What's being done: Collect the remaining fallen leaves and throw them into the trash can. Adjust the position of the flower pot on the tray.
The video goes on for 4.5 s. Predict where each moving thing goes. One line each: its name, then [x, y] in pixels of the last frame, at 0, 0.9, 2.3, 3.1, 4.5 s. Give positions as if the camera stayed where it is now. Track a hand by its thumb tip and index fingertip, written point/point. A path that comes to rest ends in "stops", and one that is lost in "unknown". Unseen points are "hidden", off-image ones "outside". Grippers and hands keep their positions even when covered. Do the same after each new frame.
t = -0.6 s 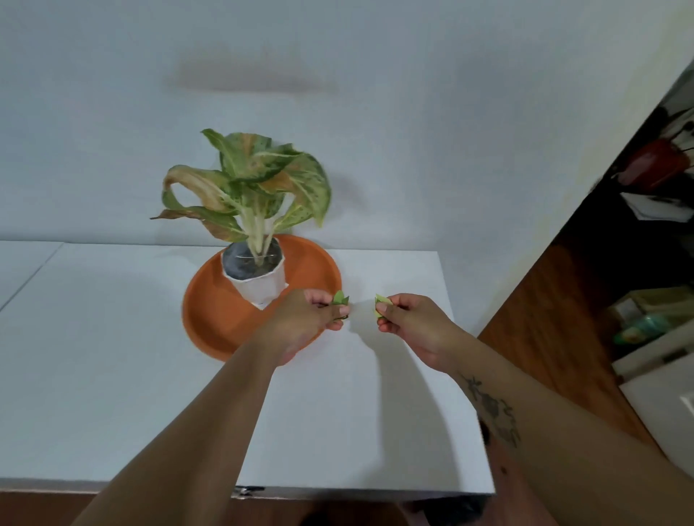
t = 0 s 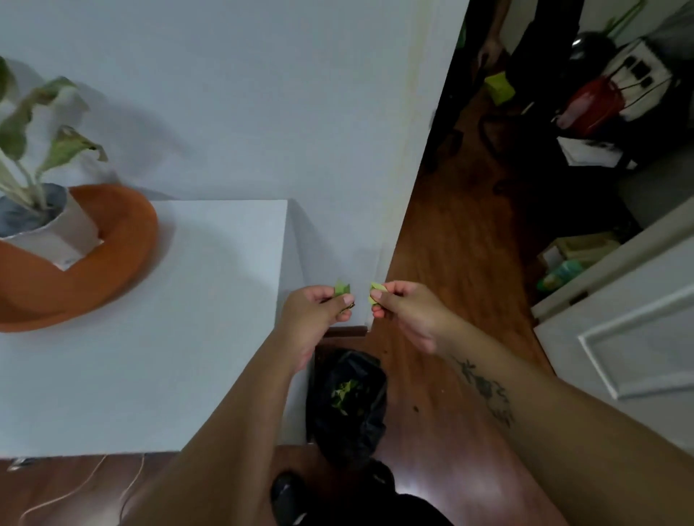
green leaf piece: [342, 290] [346, 380] hidden hidden hidden
pale yellow-green leaf piece: [376, 292] [365, 382] hidden hidden hidden
white flower pot with leafy plant: [46, 226] [46, 226] [46, 226] [46, 226] [64, 237]
round orange tray: [54, 258] [54, 258] [54, 258] [54, 258] [88, 261]
left hand: [352, 297]/[346, 295] [354, 386]/[350, 384] [342, 302]/[339, 316] outside outside
right hand: [371, 294]/[371, 295] [368, 381]/[366, 381] [379, 293]/[374, 304] [101, 268]/[140, 249] [9, 252]/[57, 192]

